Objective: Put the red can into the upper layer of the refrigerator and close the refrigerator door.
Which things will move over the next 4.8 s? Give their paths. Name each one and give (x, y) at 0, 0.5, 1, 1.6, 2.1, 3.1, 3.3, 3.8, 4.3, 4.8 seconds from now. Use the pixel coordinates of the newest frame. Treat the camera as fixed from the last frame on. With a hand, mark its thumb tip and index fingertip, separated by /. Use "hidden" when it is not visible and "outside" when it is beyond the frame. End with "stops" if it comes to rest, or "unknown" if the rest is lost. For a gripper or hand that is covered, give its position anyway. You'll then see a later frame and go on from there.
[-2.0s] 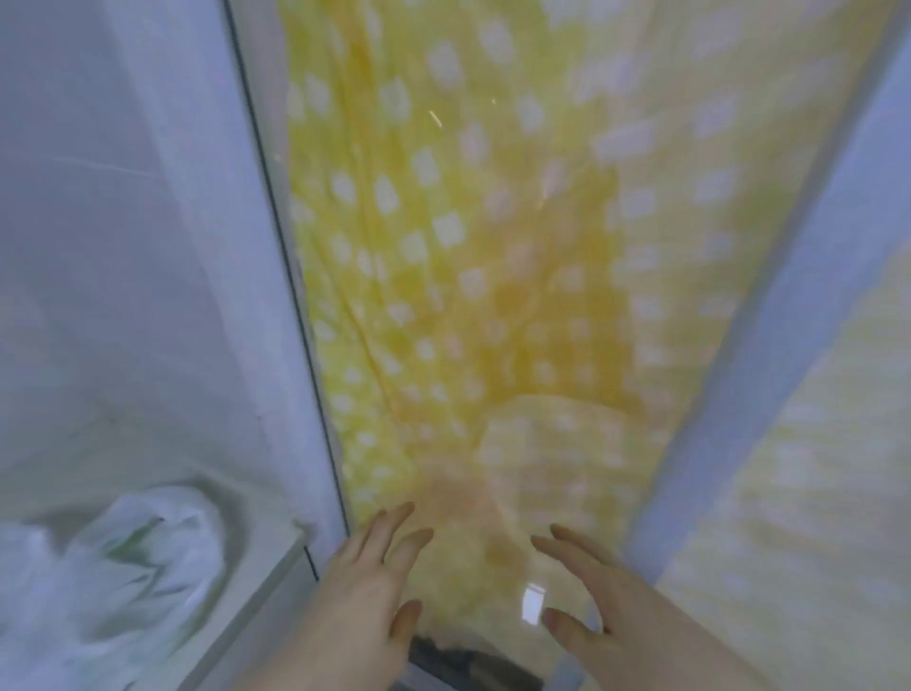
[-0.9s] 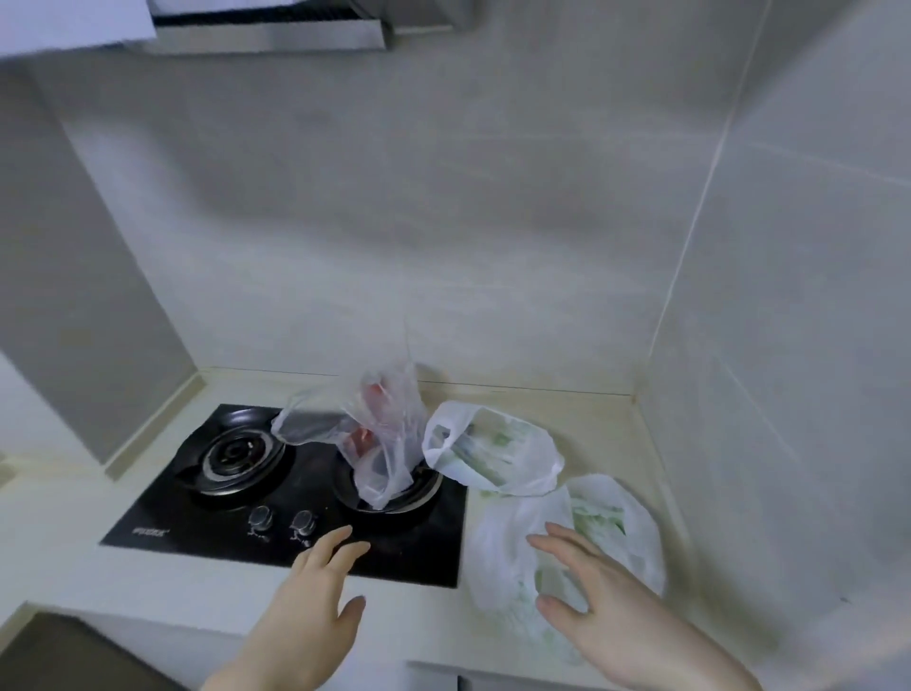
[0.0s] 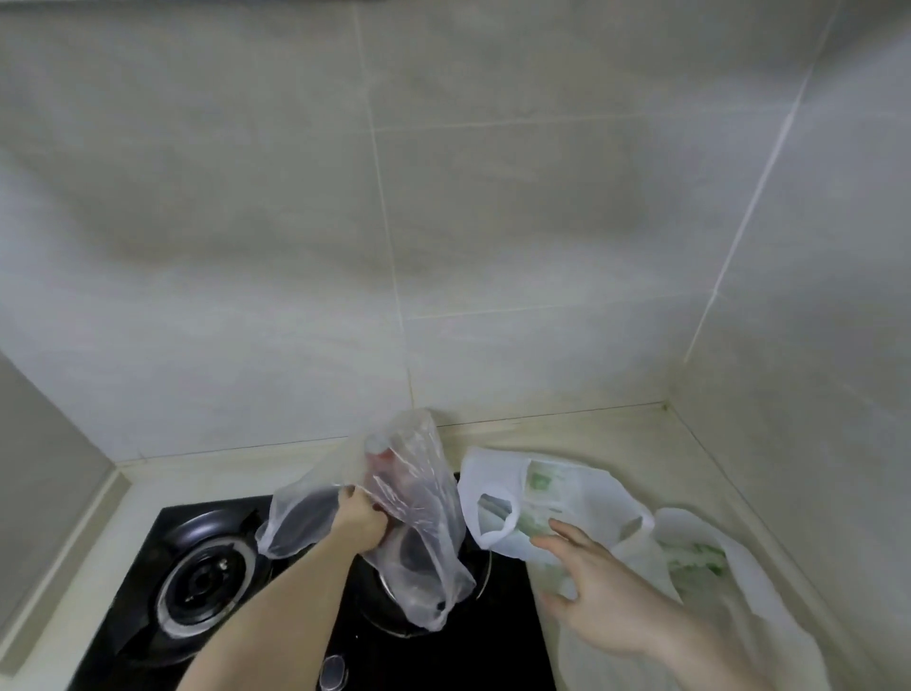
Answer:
red soda can: hidden hidden (376, 515) (357, 519) (347, 578) (659, 654) outside hidden hidden hidden
clear plastic bag: (401, 513) (399, 513) (396, 512) (363, 520) (376, 548) (423, 564) (423, 564) hidden hidden hidden
right hand: (538, 586)/(530, 525) (525, 586)/(520, 531) (511, 607)/(506, 551) (394, 589)/(392, 526) (445, 538)/(444, 481) outside/(766, 660) outside unknown

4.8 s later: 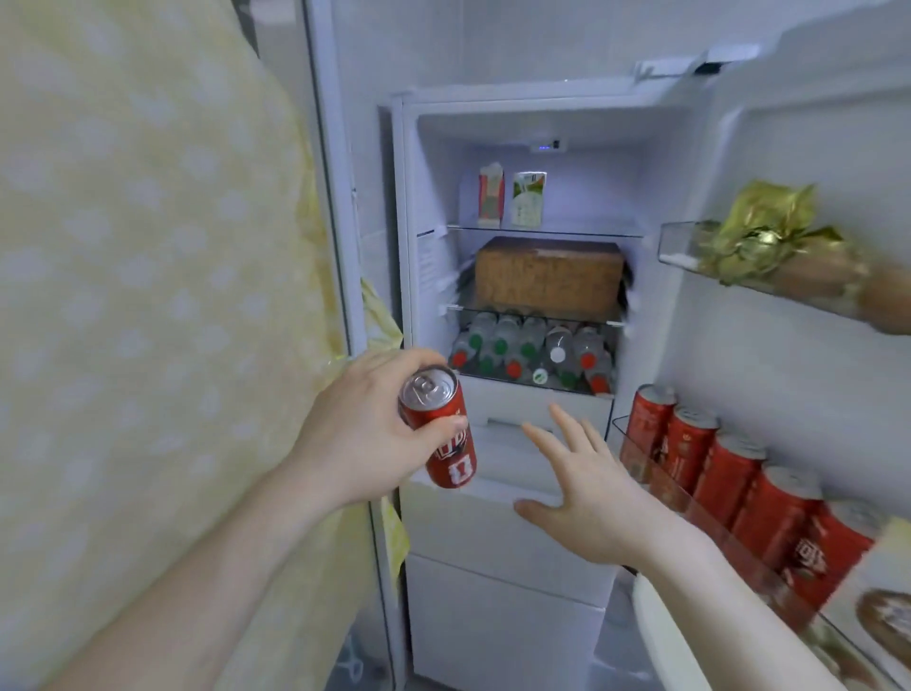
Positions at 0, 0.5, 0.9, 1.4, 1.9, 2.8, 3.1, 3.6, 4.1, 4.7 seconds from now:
red soda can: (441, 429) (482, 271) (516, 191) (552, 192) (564, 191) (583, 190) stops
left hand: (464, 422)/(448, 368) (504, 243)/(496, 209) (530, 159)/(521, 135) (569, 157)/(555, 144) (584, 164)/(555, 153) (579, 201)/(558, 181) (549, 234)/(554, 218) (517, 303)/(531, 278) (497, 521)/(517, 488) (444, 581)/(458, 533)
right hand: (513, 496)/(521, 415) (518, 352)/(533, 297) (531, 284)/(547, 236) (570, 263)/(586, 221) (576, 268)/(597, 222) (577, 277)/(596, 225) (579, 278)/(594, 222) (550, 346)/(567, 299) (671, 553)/(669, 496) (606, 587)/(610, 531)

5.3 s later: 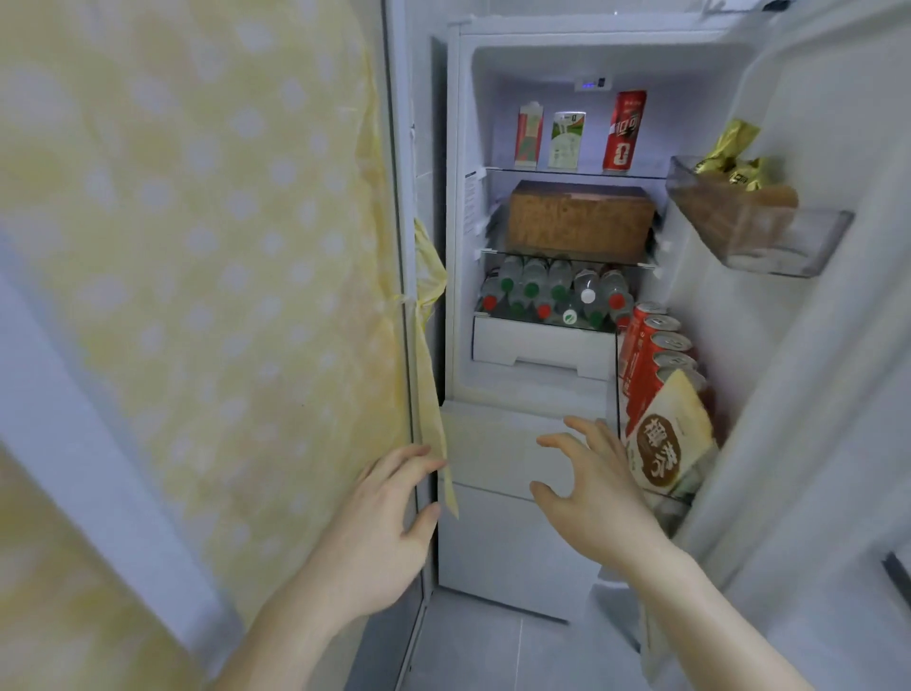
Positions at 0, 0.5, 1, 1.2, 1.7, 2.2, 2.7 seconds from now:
white upper refrigerator door: (754, 321) (683, 290) (626, 270) (604, 247) (582, 217) (600, 234) (615, 240)
left hand: (434, 496)/(447, 451) (423, 484)/(441, 444) (477, 421)/(466, 374) (496, 382)/(476, 343) (449, 334)/(439, 310) (460, 318)/(430, 272) (473, 327)/(454, 277)
right hand: (533, 475)/(536, 434) (480, 487)/(471, 443) (562, 422)/(559, 371) (589, 393)/(594, 328) (603, 337)/(619, 273) (580, 327)/(600, 266) (569, 330)/(593, 268)

